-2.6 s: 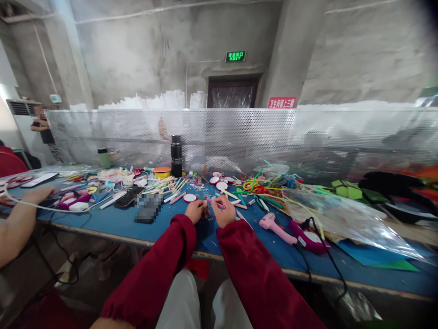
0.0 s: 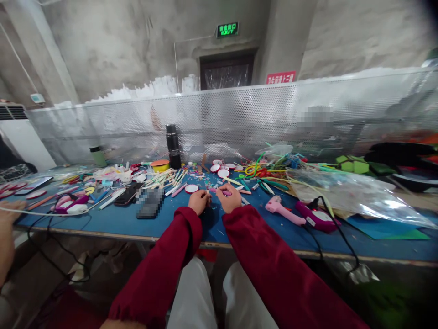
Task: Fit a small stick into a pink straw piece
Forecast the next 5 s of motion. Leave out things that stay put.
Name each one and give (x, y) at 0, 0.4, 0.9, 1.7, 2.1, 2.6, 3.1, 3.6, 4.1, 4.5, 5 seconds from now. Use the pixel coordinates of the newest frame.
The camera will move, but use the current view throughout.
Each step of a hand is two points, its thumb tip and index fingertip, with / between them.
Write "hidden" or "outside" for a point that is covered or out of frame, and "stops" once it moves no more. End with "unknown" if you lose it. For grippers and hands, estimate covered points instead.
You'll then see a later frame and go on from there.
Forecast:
pink straw piece: (227, 193) (226, 192) (225, 193) (222, 192) (219, 193) (222, 191) (221, 192) (232, 185) (227, 188) stops
left hand: (210, 194)/(211, 199) (210, 194)/(211, 198) (211, 194)/(211, 199) (208, 191)/(210, 194) (210, 190)/(210, 191) (183, 193)/(175, 189) (212, 189)/(214, 191) stops
right hand: (219, 189)/(219, 192) (219, 189)/(220, 192) (218, 189)/(219, 192) (216, 190)/(216, 188) (211, 194)/(214, 191) (215, 192)/(217, 189) (214, 191)/(216, 190) (228, 180)/(225, 179) (222, 185)/(222, 186) stops

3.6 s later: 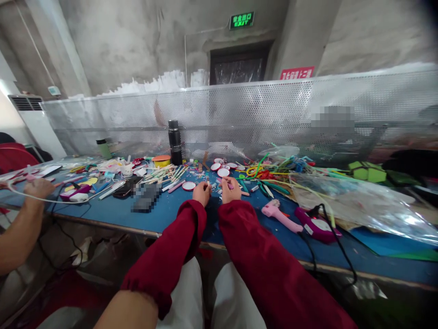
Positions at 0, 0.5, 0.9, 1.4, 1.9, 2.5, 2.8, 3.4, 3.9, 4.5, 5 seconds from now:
right hand: (225, 179)/(223, 178) (218, 184)/(218, 185) stops

